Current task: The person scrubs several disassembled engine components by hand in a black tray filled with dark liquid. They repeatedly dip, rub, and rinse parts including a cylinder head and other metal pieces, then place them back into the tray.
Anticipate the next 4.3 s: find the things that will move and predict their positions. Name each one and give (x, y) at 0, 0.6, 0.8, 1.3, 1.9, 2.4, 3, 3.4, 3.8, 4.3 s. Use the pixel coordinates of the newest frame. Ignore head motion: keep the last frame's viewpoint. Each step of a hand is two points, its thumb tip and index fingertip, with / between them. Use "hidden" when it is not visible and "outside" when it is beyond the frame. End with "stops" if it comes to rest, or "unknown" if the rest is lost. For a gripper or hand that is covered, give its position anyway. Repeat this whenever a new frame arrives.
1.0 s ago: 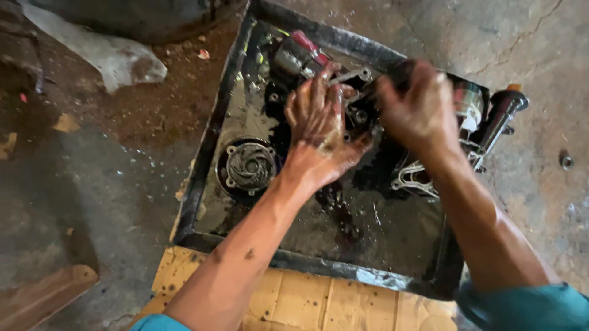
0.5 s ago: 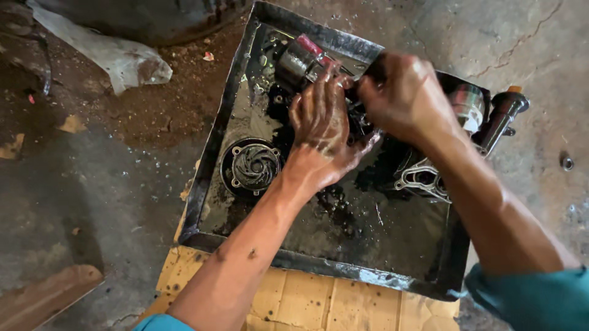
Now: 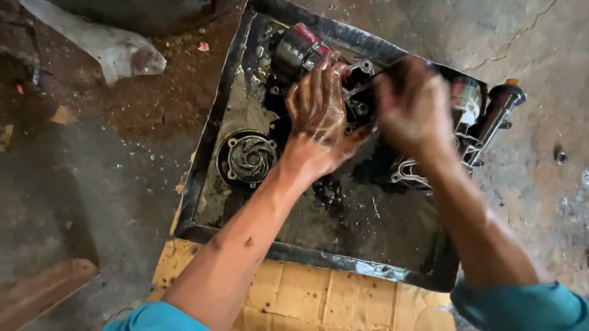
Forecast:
metal engine housing with red-marked cylindrical filter: (333, 78) (334, 83) (329, 84) (326, 82) (321, 82) (321, 84) (316, 82) (321, 79) (331, 83) (341, 78)
dark scrubbing pad: (394, 75) (394, 85) (376, 86) (375, 76) (364, 78) (363, 77) (362, 62) (371, 48) (412, 71) hidden
left hand: (375, 132)/(336, 69) (375, 136)/(333, 62) (380, 137)/(327, 55) (379, 138)/(300, 63) (373, 139)/(304, 70) (370, 141)/(305, 73) (366, 146)/(303, 73) (367, 146)/(298, 77) (365, 126)/(312, 59) (369, 147)/(331, 55)
right hand: (375, 85)/(382, 82) (374, 84)/(383, 78) (369, 87)/(375, 87) (354, 87)/(373, 70) (357, 86)/(368, 82) (343, 97)/(363, 78) (362, 60)/(376, 56) (353, 61)/(363, 67) (420, 79)/(418, 68) (390, 117)/(377, 91)

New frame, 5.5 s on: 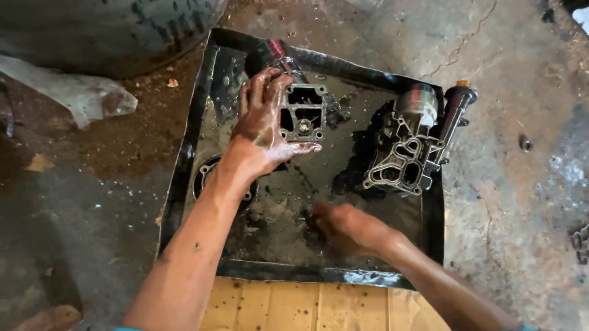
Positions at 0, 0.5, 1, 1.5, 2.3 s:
metal engine housing with red-marked cylindrical filter: (296, 96) (295, 92) (292, 92) (288, 85) (279, 92)
dark scrubbing pad: hidden hidden (354, 122) (301, 114) (295, 116)
left hand: (314, 155)/(289, 73) (325, 147)/(264, 64) (321, 149)/(263, 69) (289, 125)/(268, 75) (306, 150)/(260, 76)
right hand: (334, 190)/(327, 191) (315, 149)/(312, 107) (362, 140)/(356, 118) (294, 155)/(292, 133) (319, 160)/(289, 132)

